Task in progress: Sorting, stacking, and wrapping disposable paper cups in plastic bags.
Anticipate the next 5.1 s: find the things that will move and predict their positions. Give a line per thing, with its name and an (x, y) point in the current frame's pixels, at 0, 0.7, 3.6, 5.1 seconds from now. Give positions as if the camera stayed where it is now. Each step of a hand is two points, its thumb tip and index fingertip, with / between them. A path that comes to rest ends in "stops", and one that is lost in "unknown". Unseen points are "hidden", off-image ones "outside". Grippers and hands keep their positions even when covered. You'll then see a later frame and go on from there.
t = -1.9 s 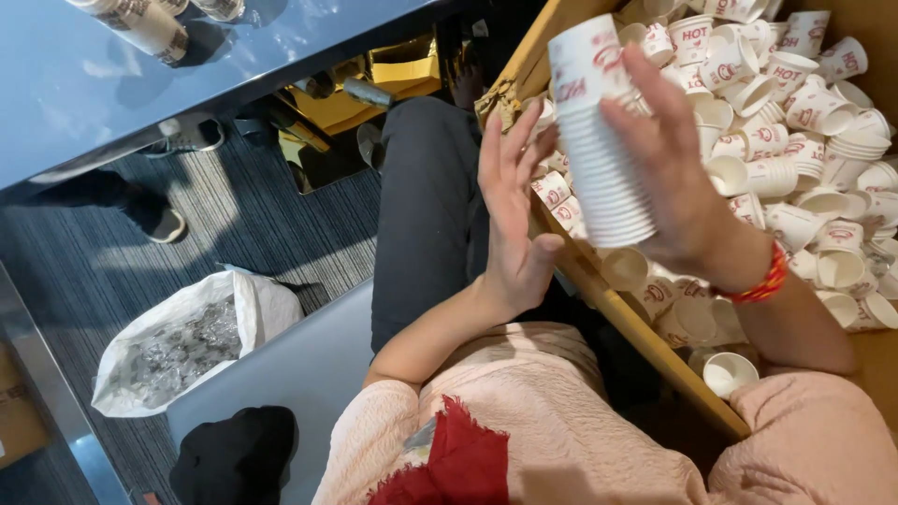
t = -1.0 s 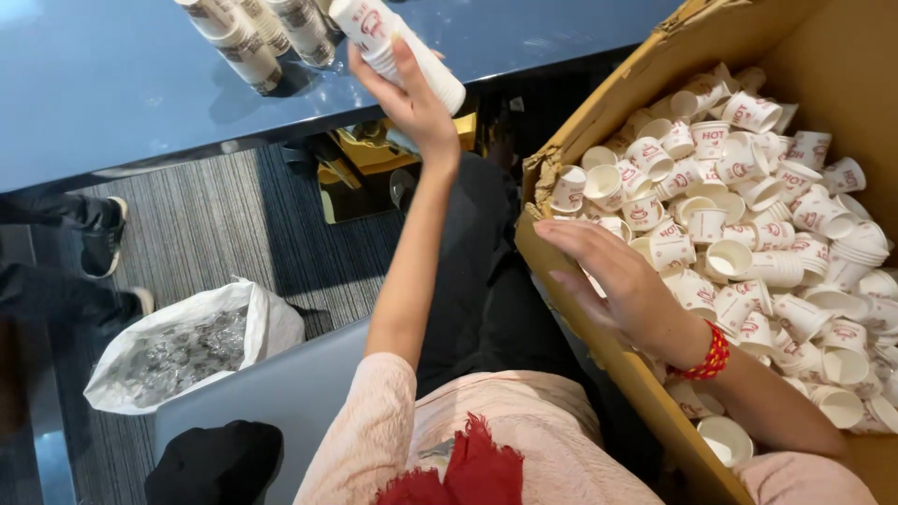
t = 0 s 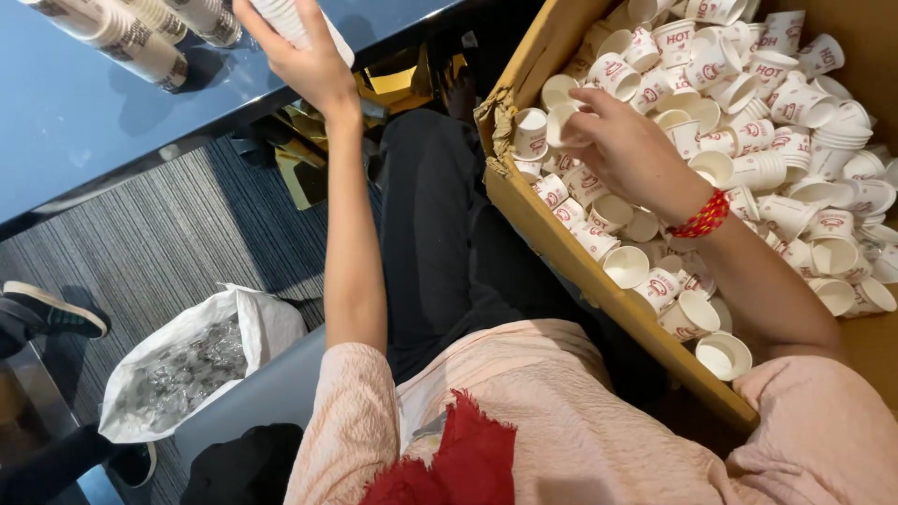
stack of white paper cups: (302, 25) (526, 242) (425, 184) (427, 174)
white paper cup with red print: (567, 126) (554, 225) hidden hidden
left hand: (300, 2)/outside (546, 272)/(531, 174) (436, 193)/(411, 165) (445, 193)/(410, 155)
right hand: (567, 158)/(573, 138) (558, 253)/(532, 237) unknown

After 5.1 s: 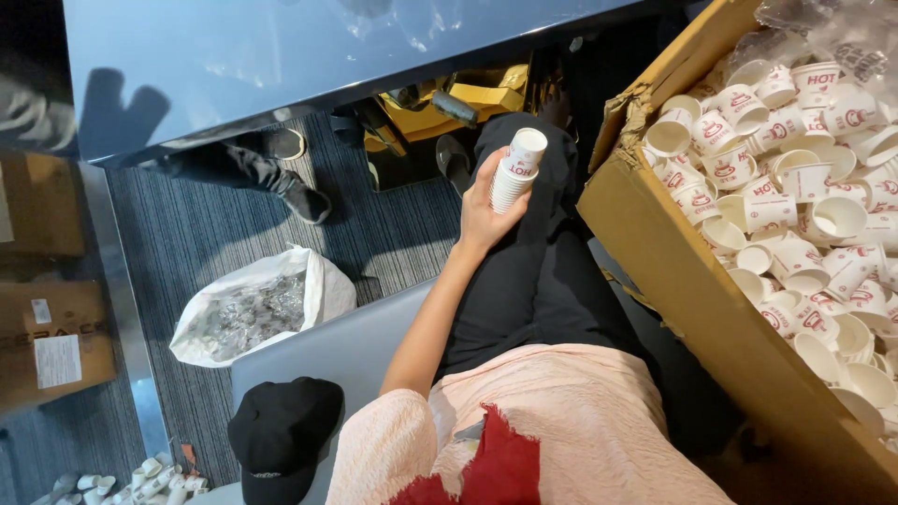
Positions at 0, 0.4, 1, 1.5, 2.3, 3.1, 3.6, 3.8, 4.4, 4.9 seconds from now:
stack of white paper cups: (515, 171) (514, 171) (504, 167) (496, 165) (490, 168) stops
clear plastic sleeve: hidden hidden hidden (737, 53) (669, 154) (551, 290) (546, 293) (542, 297) (538, 311) (530, 332)
left hand: (528, 193)/(503, 150) (526, 193)/(499, 151) (517, 188)/(488, 149) (510, 184)/(484, 147) (504, 178)/(478, 145) stops

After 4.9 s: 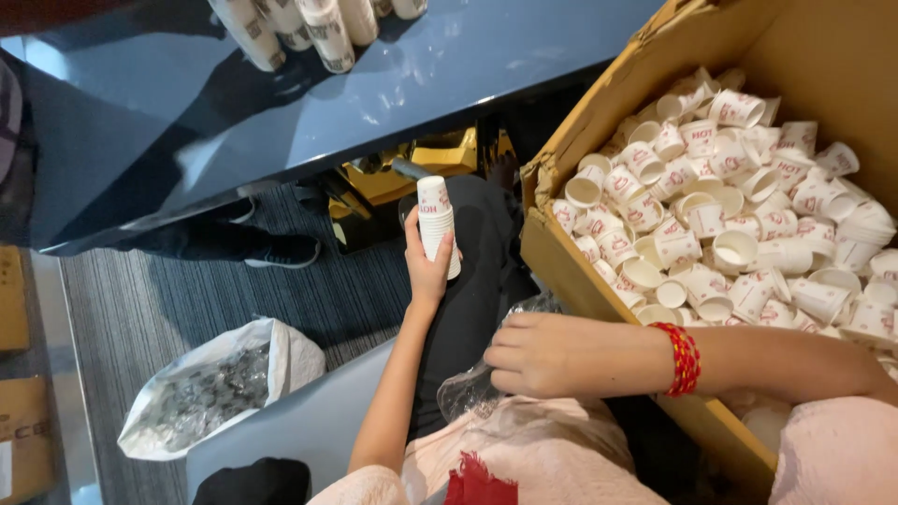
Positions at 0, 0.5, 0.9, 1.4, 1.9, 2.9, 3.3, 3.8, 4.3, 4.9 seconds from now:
stack of white paper cups: (436, 224) (437, 220) (438, 226) (382, 297) (401, 283) (580, 348) (541, 335) (522, 328) (504, 307) (498, 281)
clear plastic sleeve: (477, 379) (470, 394) (462, 372) (505, 238) (483, 261) (484, 272) (483, 254) (470, 235) (482, 185) (502, 156)
left hand: (449, 229)/(424, 203) (454, 228)/(429, 202) (451, 229)/(429, 205) (393, 336)/(389, 274) (395, 334)/(461, 309) (565, 355)/(585, 309) (526, 336)/(543, 300) (506, 325)/(519, 287) (508, 323)/(468, 265) (517, 312)/(447, 234)
right hand: (524, 382)/(520, 372) (532, 388)/(528, 377) (515, 380)/(498, 358) (524, 246)/(517, 241) (506, 262)/(485, 254) (502, 247)/(483, 238) (500, 229)/(496, 217) (516, 218)/(512, 212) (519, 267)/(499, 267) (535, 268)/(519, 272)

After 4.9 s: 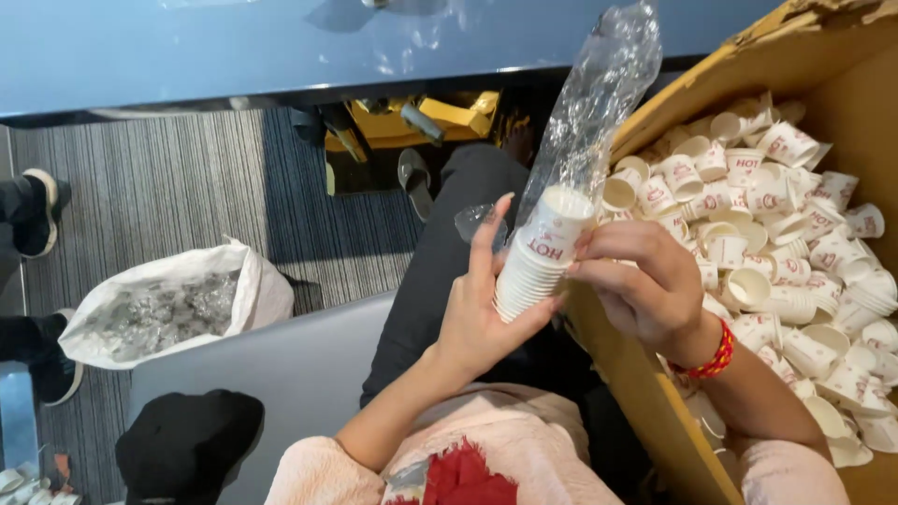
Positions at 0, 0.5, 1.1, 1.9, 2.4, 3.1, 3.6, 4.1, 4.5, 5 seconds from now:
stack of white paper cups: (542, 255) (539, 218) (546, 206) (565, 172) (544, 195) (504, 295) (485, 271) (478, 283) (502, 291) (524, 263)
clear plastic sleeve: (589, 119) (617, 80) (613, 59) (570, 113) (512, 180) (467, 294) (448, 271) (442, 274) (474, 282) (468, 214)
left hand: (553, 293)/(497, 193) (547, 258)/(501, 168) (533, 239)/(518, 183) (513, 187)/(529, 154) (519, 260)/(533, 245) (543, 367)/(553, 352) (555, 301)/(541, 303) (587, 349)/(575, 340) (581, 348)/(566, 344) (495, 242)/(484, 267)
right hand: (588, 252)/(575, 254) (566, 261)/(562, 250) (567, 235)/(576, 221) (556, 256)/(570, 216) (555, 244)/(601, 188) (540, 329)/(505, 261) (564, 309)/(515, 269) (556, 328)/(505, 270) (556, 353)/(512, 306) (535, 335)/(588, 277)

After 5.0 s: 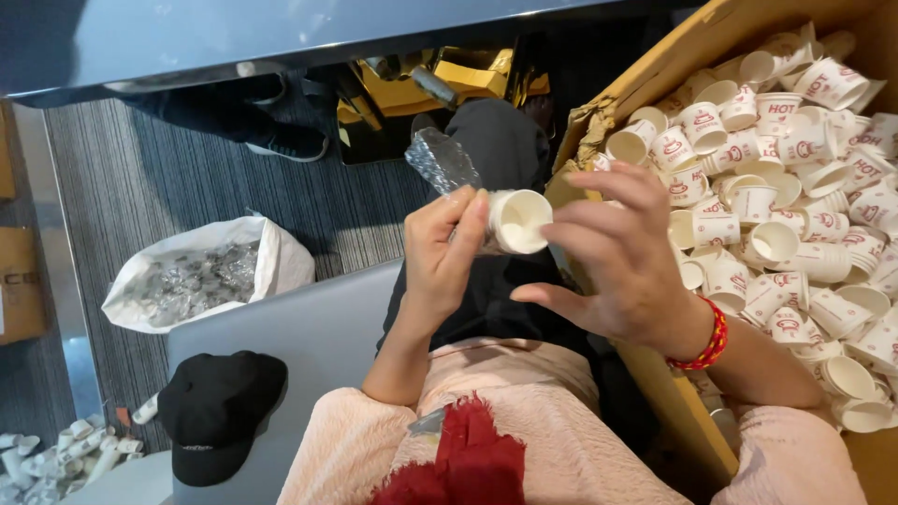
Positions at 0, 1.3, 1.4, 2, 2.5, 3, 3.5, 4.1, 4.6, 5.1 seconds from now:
stack of white paper cups: (514, 222) (455, 250) (440, 228) (476, 240) (471, 244) (561, 225) (529, 272) (494, 283) (457, 253) (456, 255)
clear plastic sleeve: (456, 171) (408, 180) (429, 198) (474, 190) (468, 209) (584, 206) (523, 217) (484, 235) (444, 242) (456, 255)
left hand: (483, 200)/(474, 227) (476, 203)/(497, 201) (491, 211)/(507, 212) (507, 227)/(522, 223) (465, 203)/(502, 158) (465, 275)/(474, 165) (561, 309)/(541, 235) (547, 298)/(524, 238) (519, 258)/(426, 210) (391, 233)/(421, 227)
right hand: (521, 291)/(571, 228) (517, 277)/(484, 253) (523, 276)/(491, 254) (540, 283)/(542, 280) (516, 268)/(519, 256) (592, 226)/(608, 221) (568, 240)/(587, 238) (520, 288)/(514, 270) (515, 310)/(531, 214) (528, 291)/(563, 223)

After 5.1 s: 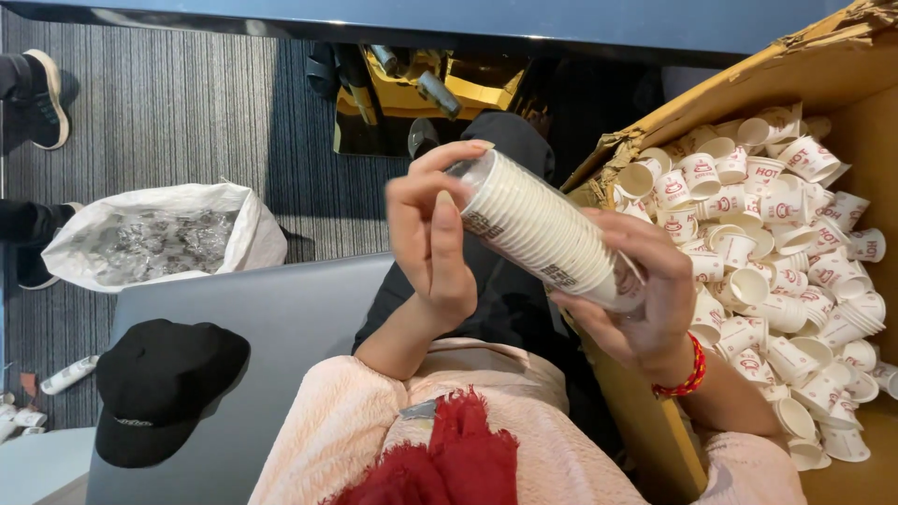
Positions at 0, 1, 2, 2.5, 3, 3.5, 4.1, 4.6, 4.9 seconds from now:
stack of white paper cups: (547, 231) (528, 242) (551, 43) outside outside outside outside hidden hidden
clear plastic sleeve: (547, 231) (528, 242) (554, 44) outside outside outside outside hidden hidden
white paper cup with red print: hidden hidden hidden hidden hidden hidden hidden (720, 178) (812, 200)
left hand: (444, 209)/(468, 210) (422, 262)/(469, 224) (533, 126)/(500, 62) outside outside (635, 240)/(653, 203) (626, 280)/(622, 269) (619, 281)/(620, 269) (614, 282)/(614, 270)
right hand: (556, 295)/(613, 230) (567, 281)/(608, 229) (571, 283)/(650, 211) (554, 318)/(587, 236) (550, 323)/(573, 247) (551, 338)/(543, 318) (723, 246)/(728, 213) (694, 206)/(743, 189) (821, 210)/(819, 182)

